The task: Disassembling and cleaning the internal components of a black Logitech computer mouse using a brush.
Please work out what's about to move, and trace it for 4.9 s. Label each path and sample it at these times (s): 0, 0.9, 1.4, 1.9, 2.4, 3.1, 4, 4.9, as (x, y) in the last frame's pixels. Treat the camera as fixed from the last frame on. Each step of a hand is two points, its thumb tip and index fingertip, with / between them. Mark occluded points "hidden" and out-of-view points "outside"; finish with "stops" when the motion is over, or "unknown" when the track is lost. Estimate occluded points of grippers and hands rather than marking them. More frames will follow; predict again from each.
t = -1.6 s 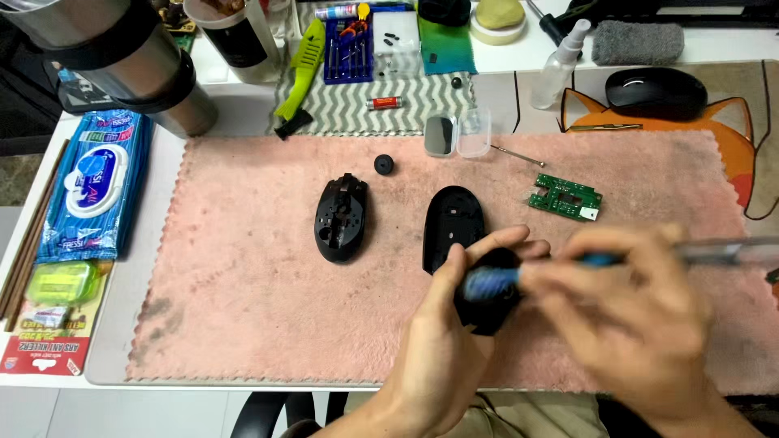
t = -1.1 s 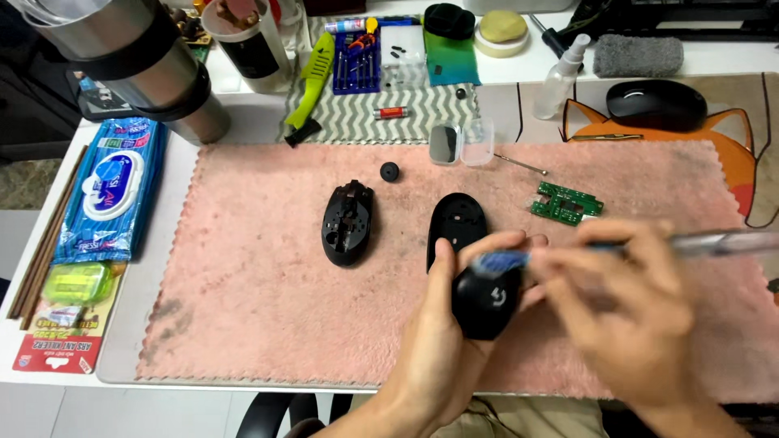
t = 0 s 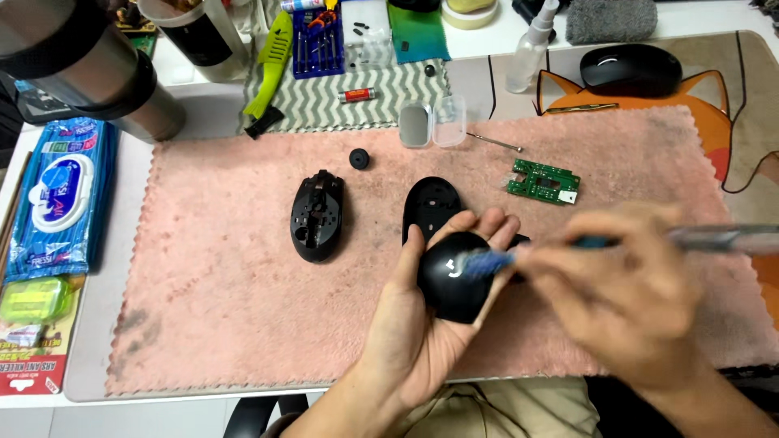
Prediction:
blue and silver toothbrush: (615, 242) (760, 236) (775, 258) (687, 299) (683, 336) (762, 266) (610, 336) (690, 304)
black mouse palm cover with logo: (456, 277) (473, 273) (529, 290) (524, 290) (500, 305) (660, 239) stops
black mouse twin click-button piece: (520, 242) (520, 242) (520, 242) (520, 242) (520, 242) (504, 249) (514, 285) (516, 287)
left hand: (417, 224)/(468, 217) (444, 248)/(499, 209) (567, 371)/(467, 195) (552, 360)/(477, 211) (522, 381)/(486, 246) (502, 281)/(519, 184) (475, 268)/(505, 215) (474, 239)/(524, 253)
right hand: (528, 258)/(527, 257) (672, 234)/(688, 230) (682, 260)/(703, 258) (599, 315)/(602, 315) (598, 324)/(650, 346) (705, 227)/(706, 232) (568, 316)/(544, 331) (598, 313)/(607, 308)

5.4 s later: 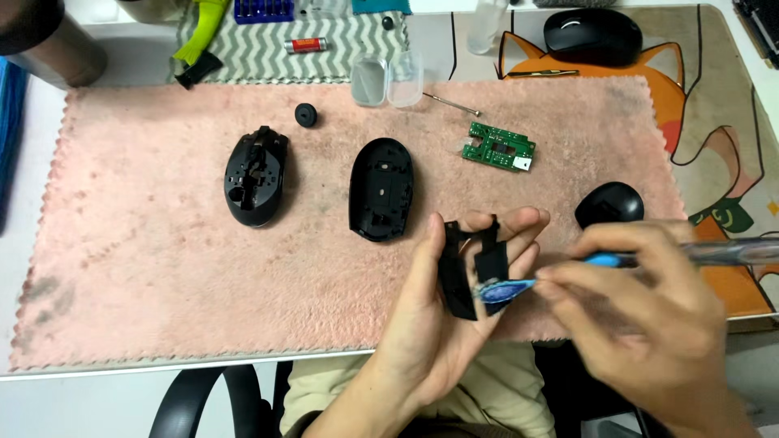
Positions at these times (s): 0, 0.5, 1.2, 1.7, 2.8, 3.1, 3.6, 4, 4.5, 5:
blue and silver toothbrush: (623, 259) (610, 266) (606, 256) (616, 232) (568, 278) (554, 288) (535, 291) (553, 277) (549, 237) (622, 204)
black mouse twin click-button piece: (472, 268) (472, 283) (472, 305) (470, 321) (406, 274) (400, 276) (411, 286) (422, 283) (444, 319) (440, 319)
left hand: (437, 216)/(486, 228) (438, 225)/(505, 231) (448, 242)/(521, 248) (455, 256)/(543, 282) (335, 254)/(390, 263) (347, 248)/(377, 271) (370, 261)/(414, 270) (388, 245)/(445, 242) (428, 248)/(494, 230) (436, 249)/(510, 232)
right hand: (542, 280)/(548, 272) (530, 289)/(541, 287) (528, 295)/(529, 284) (538, 268)/(546, 257) (494, 278)/(498, 278) (479, 302)/(485, 294) (459, 314)/(459, 303) (476, 294)/(478, 284) (479, 276)/(476, 272) (557, 219)/(555, 214)

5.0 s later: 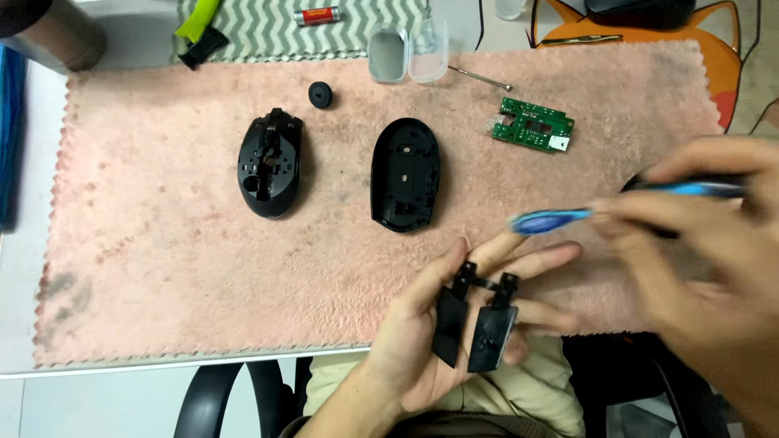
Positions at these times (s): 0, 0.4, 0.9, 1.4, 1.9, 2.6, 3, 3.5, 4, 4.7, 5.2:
blue and silver toothbrush: (688, 191) (754, 213) (727, 249) (679, 247) (678, 235) (648, 267) (637, 245) (626, 253) (640, 256) (618, 242) (742, 228)
black mouse twin click-button piece: (475, 319) (497, 265) (502, 262) (513, 266) (500, 274) (488, 268) (500, 257) (501, 258) (497, 248) (511, 280) (498, 294)
left hand: (467, 242)/(548, 222) (475, 243)/(499, 209) (495, 236)/(506, 228) (505, 254)/(548, 238) (487, 250)/(541, 247) (472, 245)/(524, 234) (460, 238)/(525, 215) (465, 237)/(524, 217) (459, 237)/(520, 212) (484, 254)/(540, 249) (473, 263)/(508, 267)
right hand: (605, 207)/(604, 202) (667, 221)/(674, 217) (637, 252)/(647, 246) (590, 261)/(600, 253) (585, 260)/(600, 257) (574, 290)/(552, 294) (543, 265)/(548, 259) (540, 269)/(540, 269) (559, 271)/(560, 276) (552, 284)/(540, 278) (681, 252)/(686, 247)

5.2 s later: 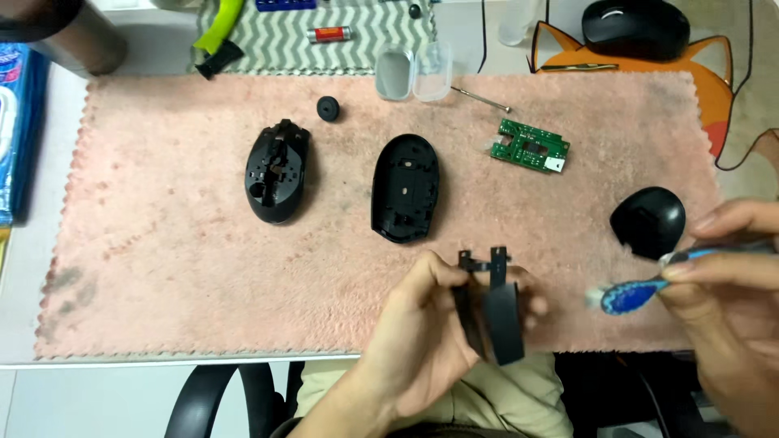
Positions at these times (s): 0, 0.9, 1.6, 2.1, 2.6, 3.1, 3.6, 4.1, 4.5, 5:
blue and silver toothbrush: (724, 253) hidden (569, 353) (556, 359) (588, 318) (571, 347) (580, 327) (648, 375) (712, 337) (636, 301)
black mouse twin click-button piece: (489, 307) (451, 308) (419, 304) (400, 299) (417, 298) (434, 295) (433, 304) (436, 313) (474, 272) (484, 295)
left hand: (466, 275)/(500, 281) (454, 252)/(497, 252) (357, 282)/(412, 268) (348, 311)/(385, 276) (363, 296)/(401, 272) (389, 266)/(425, 262) (393, 281)/(430, 280) (376, 287)/(429, 288) (433, 233)/(454, 255) (489, 252)/(539, 252)

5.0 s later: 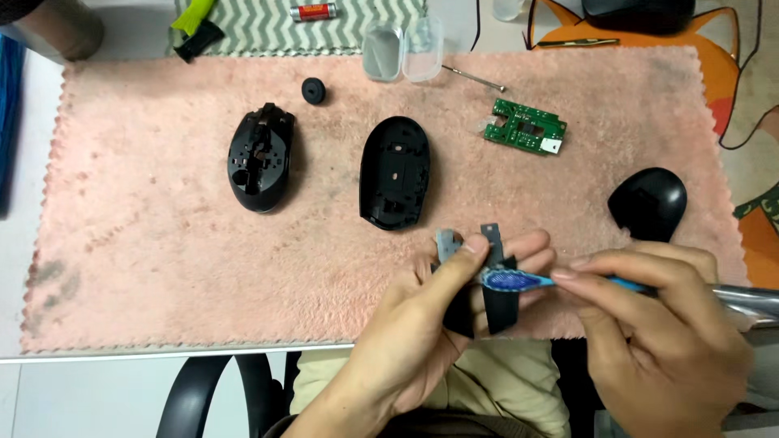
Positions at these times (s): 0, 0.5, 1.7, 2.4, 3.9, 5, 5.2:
blue and silver toothbrush: (635, 287) (627, 284) (778, 280) outside (295, 170) (479, 256) (541, 286)
black mouse twin click-button piece: (477, 282) (468, 285) (513, 294) (583, 214) (537, 193) stops
black mouse inner frame: (260, 158) (260, 158) (260, 158) (260, 158) (255, 131) (451, 211) (452, 228)
left hand: (482, 238)/(534, 238) (472, 240)/(515, 233) (518, 264)/(557, 230) (641, 246)/(621, 155) (286, 98)/(260, 79) (247, 204)/(138, 98) (285, 216)/(180, 115)
right hand: (571, 268)/(556, 273) (578, 270)/(542, 277) (701, 283)/(684, 266) outside (233, 181)/(269, 85) (421, 254)/(472, 177) (477, 312)/(508, 204)

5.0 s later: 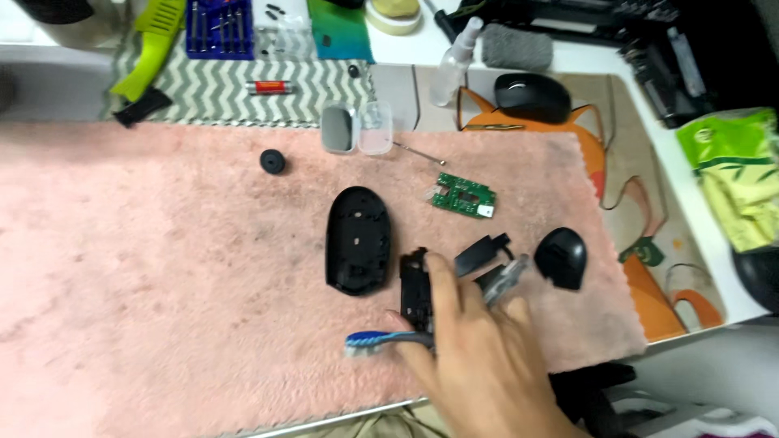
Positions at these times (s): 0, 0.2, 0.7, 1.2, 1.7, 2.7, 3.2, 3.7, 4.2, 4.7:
blue and silver toothbrush: (444, 331) (498, 352) (573, 323) (586, 282) (565, 275) (477, 294) (522, 275) (514, 282) (485, 296) (491, 295)
black mouse inner frame: (419, 293) (423, 311) (423, 311) (423, 311) (370, 326) (383, 336) (391, 337) (396, 341) (393, 342) (399, 338)
black mouse bottom shell: (358, 241) (358, 241) (348, 241) (311, 232) stops
left hand: (240, 331)/(119, 230) (273, 331)/(161, 238) (367, 286)/(323, 212) (449, 371)/(357, 278) (379, 374)/(331, 276) (403, 367)/(314, 264) (402, 372)/(317, 274) (405, 378)/(317, 272) (418, 375)/(321, 264) (417, 374)/(337, 258)
right hand: (389, 333)/(431, 256) (443, 383)/(462, 277) (539, 327)/(526, 318) (554, 289)/(552, 279) (531, 287)/(533, 281) (430, 313)/(432, 302) (470, 296)/(470, 284) (464, 306)/(463, 296) (428, 317)/(431, 309) (430, 318)/(432, 313)

